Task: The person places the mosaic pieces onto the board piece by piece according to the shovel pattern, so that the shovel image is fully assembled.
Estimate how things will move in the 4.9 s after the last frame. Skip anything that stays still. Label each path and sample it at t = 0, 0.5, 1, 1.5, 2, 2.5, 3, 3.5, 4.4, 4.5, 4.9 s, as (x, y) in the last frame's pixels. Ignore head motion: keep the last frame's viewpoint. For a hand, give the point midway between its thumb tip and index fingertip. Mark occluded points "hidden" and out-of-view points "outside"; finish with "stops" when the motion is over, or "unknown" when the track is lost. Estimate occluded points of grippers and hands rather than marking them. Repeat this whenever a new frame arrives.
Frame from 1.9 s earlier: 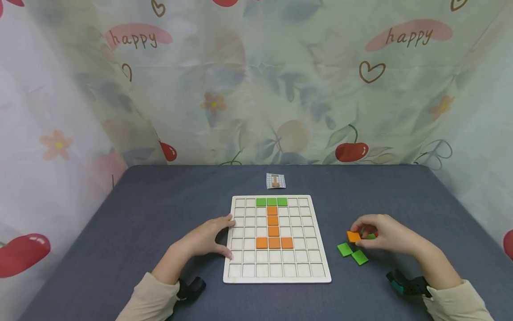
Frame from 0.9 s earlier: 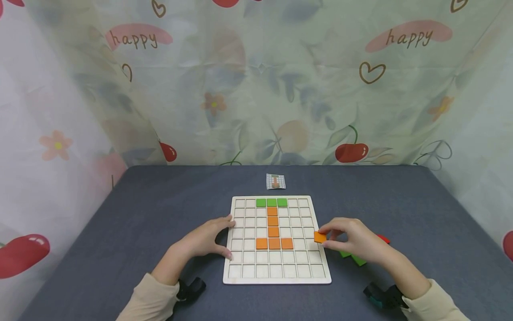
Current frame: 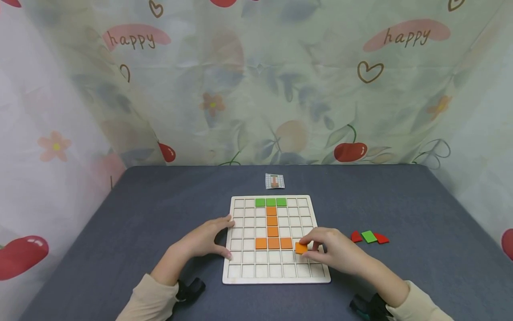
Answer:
orange square tile: (301, 248) (297, 252) (294, 255) (290, 258) (285, 262) (277, 257) stops
right hand: (299, 248) (295, 252) (292, 254) (290, 257) (284, 259) (275, 255) (273, 253) (275, 252) (329, 239) (331, 241) (335, 246)

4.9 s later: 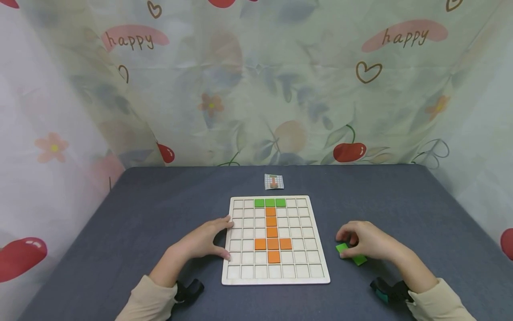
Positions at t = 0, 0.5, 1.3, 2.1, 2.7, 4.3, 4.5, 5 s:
green square tile: (342, 249) (343, 249) (338, 244) (326, 244) (316, 246) (295, 256) (292, 256) (288, 256)
right hand: (334, 246) (335, 249) (331, 244) (320, 244) (309, 246) (290, 253) (288, 253) (284, 253)

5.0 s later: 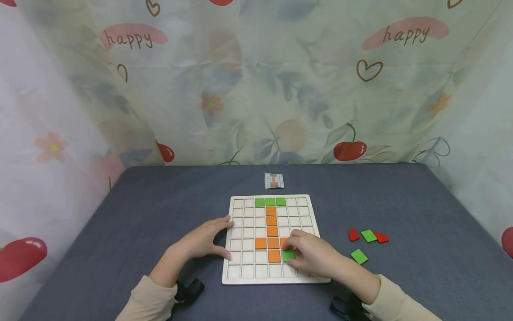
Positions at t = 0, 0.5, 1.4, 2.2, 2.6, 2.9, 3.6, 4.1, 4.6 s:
green square tile: (359, 257) (359, 257) (359, 257) (359, 257) (358, 256) (356, 256) (354, 254) (345, 249) (333, 245)
right hand: (285, 253) (284, 252) (287, 250) (343, 247) (351, 256) (351, 256) (348, 254) (339, 249) (326, 244)

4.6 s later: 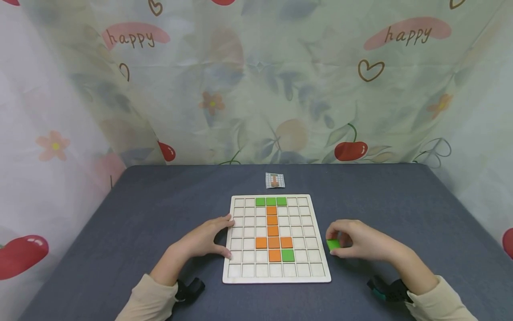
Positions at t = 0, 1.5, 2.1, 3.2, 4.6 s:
green square tile: (333, 244) (299, 246) (279, 253) (262, 257) (262, 256)
right hand: (327, 244) (293, 247) (277, 254) (261, 255) (268, 248)

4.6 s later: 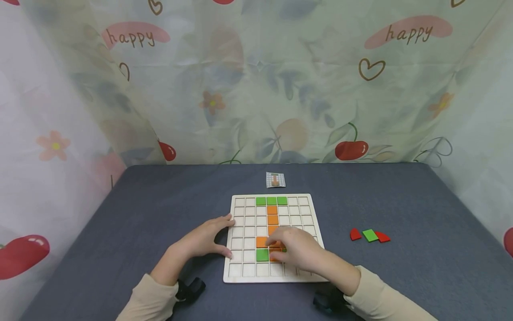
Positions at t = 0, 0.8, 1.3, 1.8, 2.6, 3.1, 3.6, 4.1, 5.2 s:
green square tile: (370, 235) (370, 235) (370, 235) (370, 235) (368, 234) (361, 228) (343, 227) (327, 230) (308, 243)
right hand: (268, 247) (340, 218) (362, 226) (365, 235) (364, 235) (357, 230) (339, 227) (324, 232) (306, 244)

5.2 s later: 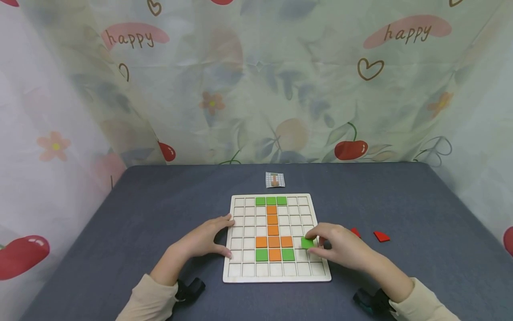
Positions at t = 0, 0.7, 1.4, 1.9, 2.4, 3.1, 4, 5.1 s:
green square tile: (307, 243) (297, 253) (290, 262) (281, 266) (276, 268) stops
right hand: (305, 244) (295, 253) (289, 261) (281, 264) (275, 266) (276, 264) (329, 229) (342, 232)

